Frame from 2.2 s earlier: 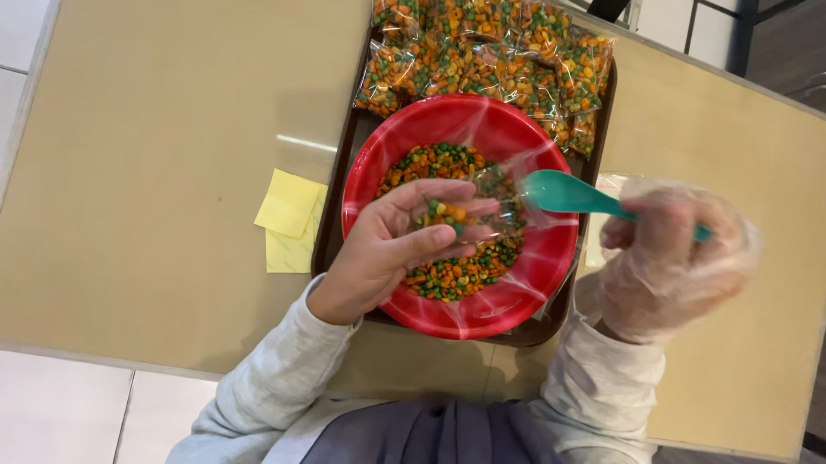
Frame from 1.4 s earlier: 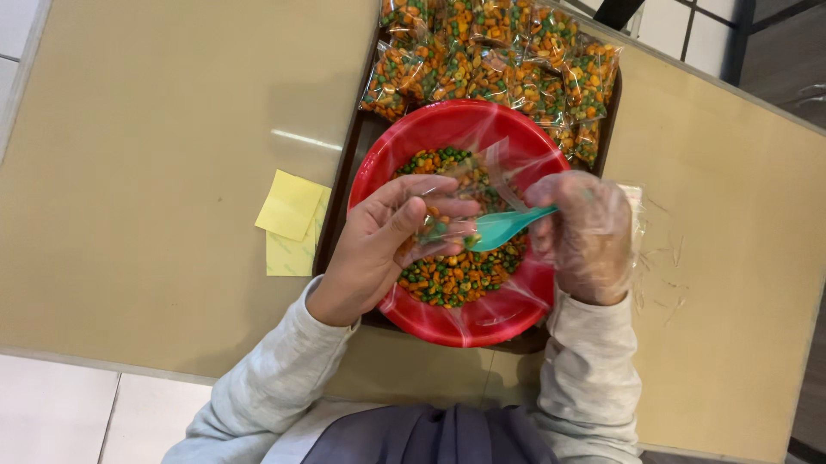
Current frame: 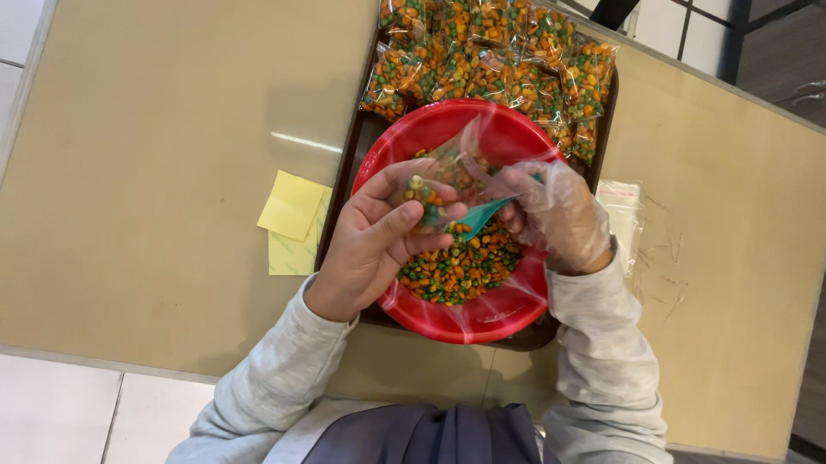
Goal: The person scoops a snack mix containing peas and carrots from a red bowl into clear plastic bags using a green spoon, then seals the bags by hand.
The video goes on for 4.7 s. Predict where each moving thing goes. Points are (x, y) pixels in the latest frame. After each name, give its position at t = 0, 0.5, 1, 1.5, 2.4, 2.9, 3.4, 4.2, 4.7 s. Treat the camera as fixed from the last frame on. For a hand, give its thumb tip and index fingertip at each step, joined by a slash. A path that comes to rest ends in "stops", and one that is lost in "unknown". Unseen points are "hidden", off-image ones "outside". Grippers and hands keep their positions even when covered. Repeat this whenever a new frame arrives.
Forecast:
green plastic spoon: (493, 208) (620, 198) (569, 233) (517, 204) (572, 182) (527, 205) (507, 198) (506, 212) (584, 195)
clear plastic bag of snack mix: (445, 187) (487, 223) (495, 229) (446, 191) (464, 202) (464, 203) (437, 189) (452, 199) (474, 208)
left hand: (419, 208)/(431, 167) (460, 229)/(474, 202) (467, 240)/(479, 208) (416, 211)/(428, 174) (410, 198)/(432, 178) (421, 204)/(438, 183) (412, 207)/(417, 170) (425, 213)/(430, 180) (445, 230)/(452, 189)
right hand: (503, 168)/(498, 199) (677, 198)/(661, 175) (629, 193)/(598, 228) (537, 170)/(527, 181) (611, 144)/(592, 166) (577, 180)/(578, 165) (521, 175)/(516, 183) (527, 168)/(520, 197) (661, 141)/(617, 172)

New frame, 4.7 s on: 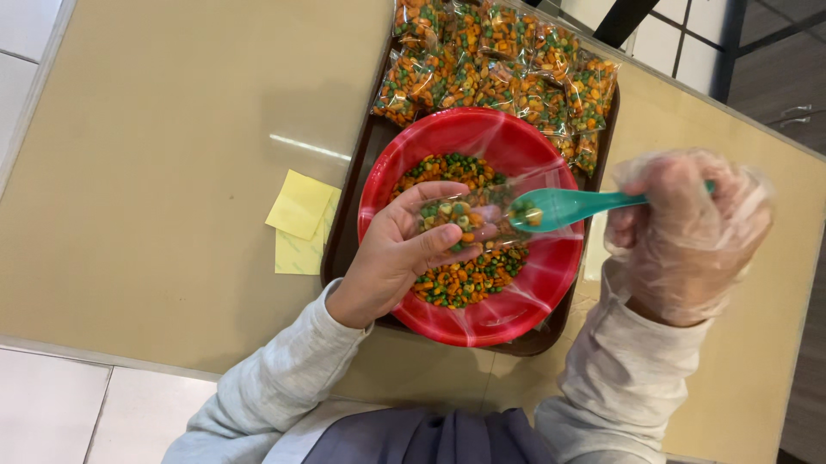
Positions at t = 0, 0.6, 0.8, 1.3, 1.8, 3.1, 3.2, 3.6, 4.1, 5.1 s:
green plastic spoon: (594, 202) (590, 220) (544, 208) (490, 242) (604, 205) (484, 224) (478, 232) (522, 213) (583, 199) (494, 200)
clear plastic bag of snack mix: (484, 213) (474, 214) (474, 211) (474, 213) (482, 222) (467, 201) (469, 201) (469, 202) (481, 212) (465, 217)
left hand: (456, 233)/(463, 193) (452, 230)/(459, 191) (447, 225)/(452, 186) (450, 228)/(456, 187) (456, 233)/(466, 198) (440, 220)/(446, 179) (439, 220)/(446, 179) (442, 220)/(448, 182) (452, 228)/(458, 185) (435, 236)/(446, 187)
right hand: (670, 152)/(624, 181) (668, 219)/(637, 235) (570, 190)/(564, 192) (506, 216)/(505, 214) (648, 167)/(626, 192) (559, 196)/(509, 173) (580, 196)/(509, 177) (552, 161)/(538, 193) (670, 161)/(611, 189) (555, 183)/(508, 177)

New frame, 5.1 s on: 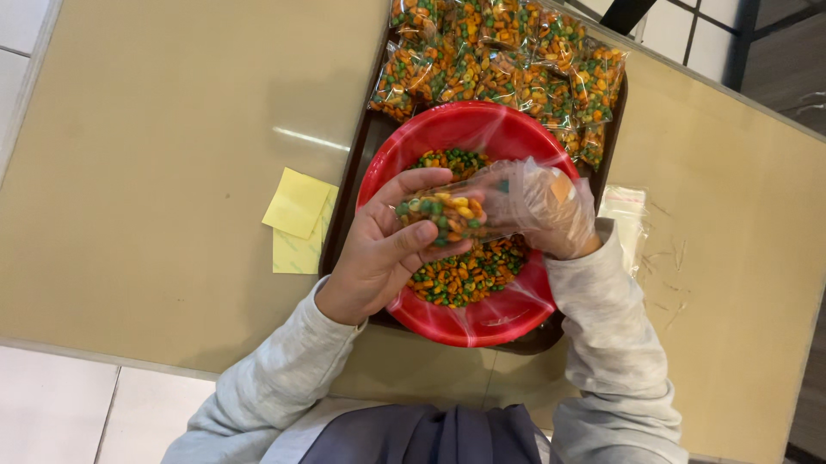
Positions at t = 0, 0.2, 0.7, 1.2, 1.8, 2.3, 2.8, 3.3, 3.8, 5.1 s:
green plastic spoon: (497, 191) (482, 204) (582, 173) (574, 198) (575, 186) (493, 197) (508, 195) (603, 197) (559, 195) (623, 206)
clear plastic bag of snack mix: (465, 210) (459, 207) (466, 201) (471, 214) (470, 213) (446, 191) (447, 191) (468, 217) (462, 208) (477, 222)
left hand: (433, 231)/(446, 179) (430, 231)/(442, 189) (433, 218)/(448, 185) (446, 229)/(461, 189) (444, 227)/(455, 185) (420, 213)/(434, 169) (423, 215)/(437, 169) (446, 235)/(464, 187) (431, 230)/(450, 185) (448, 237)/(465, 197)
right hand: (560, 172)/(511, 167) (480, 192)/(467, 188) (617, 133)/(594, 155) (611, 161)/(594, 177) (620, 151)/(596, 175) (497, 179)/(495, 187) (535, 155)/(525, 176) (678, 154)/(641, 172) (582, 180)/(579, 172) (691, 199)/(653, 190)

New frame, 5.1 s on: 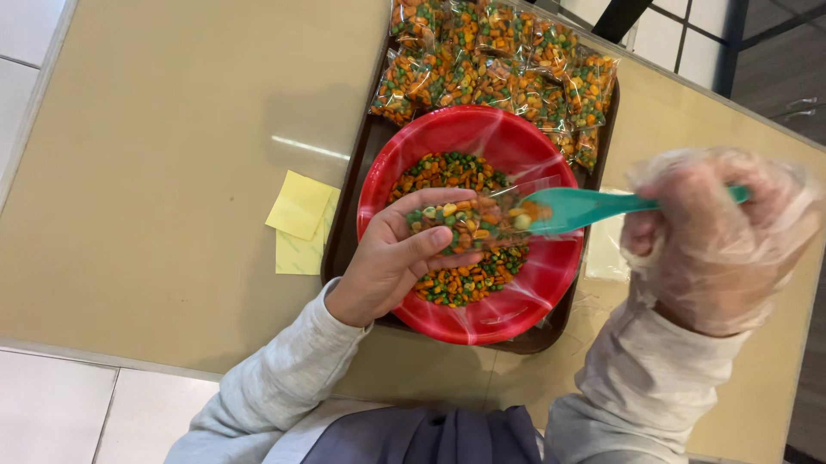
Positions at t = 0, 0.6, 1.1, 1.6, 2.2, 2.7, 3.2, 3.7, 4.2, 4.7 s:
green plastic spoon: (617, 204) (566, 209) (489, 245) (536, 216) (573, 218) (532, 222) (490, 241) (602, 192) (554, 212) (562, 229)
clear plastic bag of snack mix: (478, 220) (468, 214) (465, 215) (466, 215) (473, 225) (469, 222) (460, 223) stops
right hand: (681, 195)/(645, 188) (576, 198)/(587, 193) (530, 202)/(510, 214) (557, 172)/(546, 197) (624, 197)/(616, 199) (538, 200)/(541, 207) (503, 219)/(504, 209) (648, 150)/(628, 183) (604, 183)/(618, 181) (615, 211)/(604, 238)

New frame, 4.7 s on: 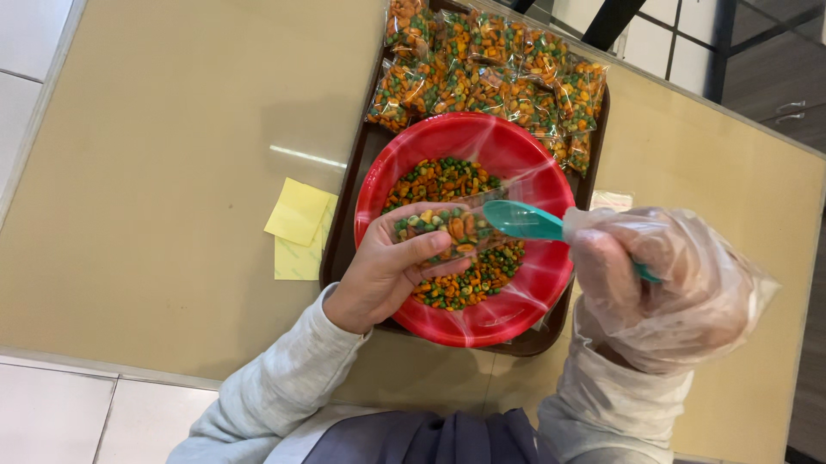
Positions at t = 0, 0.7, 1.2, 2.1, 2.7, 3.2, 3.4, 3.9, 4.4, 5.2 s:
green plastic spoon: (555, 229) (483, 248) (522, 222) (583, 205) (504, 243) (530, 236) (607, 205) (554, 212) (555, 217) (509, 241)
left hand: (446, 241)/(461, 210) (450, 248)/(459, 198) (452, 244)/(463, 199) (447, 234)/(464, 198) (449, 235)/(462, 192) (450, 237)/(463, 193) (451, 240)/(468, 200) (450, 241)/(462, 201) (457, 245)/(466, 201) (462, 250)/(477, 210)
right hand: (606, 211)/(596, 238) (504, 219)/(493, 215) (534, 191)/(532, 205) (618, 182)/(625, 180) (508, 226)/(507, 223) (550, 201)/(539, 212) (645, 172)/(621, 200) (585, 176)/(568, 192) (603, 185)/(573, 204) (535, 243)/(532, 199)

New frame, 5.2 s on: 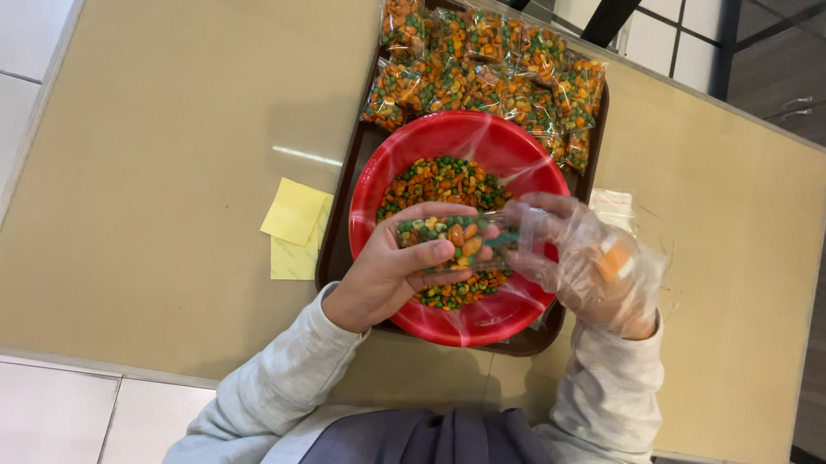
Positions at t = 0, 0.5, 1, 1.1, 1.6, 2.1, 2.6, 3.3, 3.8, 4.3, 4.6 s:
green plastic spoon: (501, 240) (536, 221) stops
clear plastic bag of snack mix: (462, 241) (485, 270) (491, 243) (487, 235) (487, 260) (485, 273) (484, 279) (491, 301) (459, 282) (409, 275) (403, 282)
left hand: (455, 250)/(471, 210) (484, 265)/(496, 223) (494, 265)/(487, 214) (485, 254)/(481, 212) (489, 254)/(497, 231) (477, 249)/(495, 238) (477, 239)/(496, 225) (500, 281)/(522, 268) (455, 252)/(473, 231) (389, 253)/(407, 236) (384, 260)/(399, 242)
right hand: (529, 243)/(527, 198) (506, 292)/(513, 267) (508, 248)/(518, 217) (487, 258)/(511, 224) (514, 234)/(511, 227) (507, 253)/(508, 248) (532, 244)/(552, 238) (525, 260)/(525, 254) (684, 260)/(674, 268) (636, 244)/(696, 253) (481, 257)/(477, 237)

